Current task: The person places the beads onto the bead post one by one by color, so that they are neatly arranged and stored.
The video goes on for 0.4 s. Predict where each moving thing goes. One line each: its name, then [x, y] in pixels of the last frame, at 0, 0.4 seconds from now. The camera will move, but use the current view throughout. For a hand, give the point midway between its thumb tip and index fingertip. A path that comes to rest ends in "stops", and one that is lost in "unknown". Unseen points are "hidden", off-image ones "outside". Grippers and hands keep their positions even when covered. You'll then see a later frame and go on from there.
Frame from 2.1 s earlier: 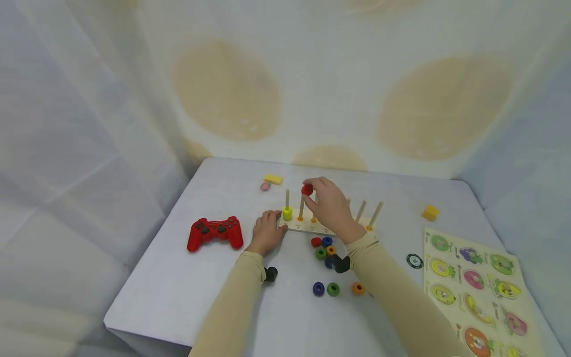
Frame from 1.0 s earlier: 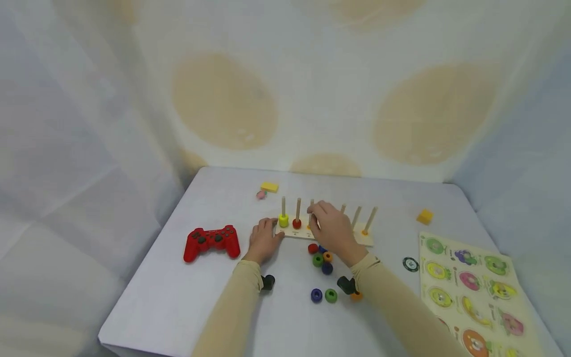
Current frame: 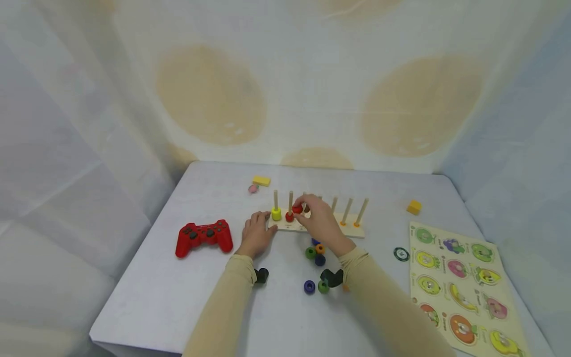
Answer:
red bead: [297, 208] [291, 189]
right hand: [295, 211] [289, 189]

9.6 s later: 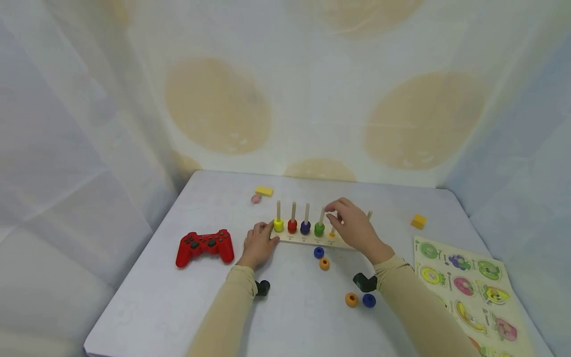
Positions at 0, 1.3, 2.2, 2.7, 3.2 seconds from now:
orange bead: [325, 264] [342, 208] [333, 233] stops
orange bead: [352, 299] [352, 299] [352, 299] [348, 281] [342, 209]
right hand: [327, 217] [343, 209] [342, 279] [345, 281] [338, 209]

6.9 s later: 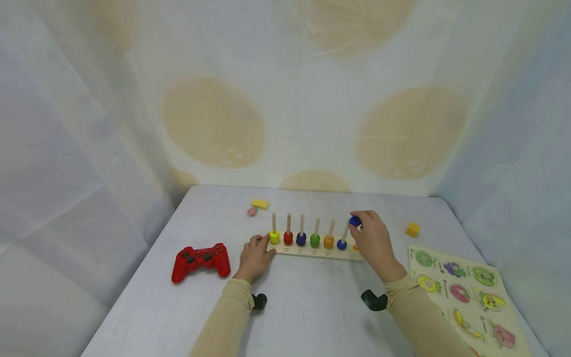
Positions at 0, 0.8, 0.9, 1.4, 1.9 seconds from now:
blue bead: [355, 221] [349, 220] [349, 221] [346, 226] [344, 234]

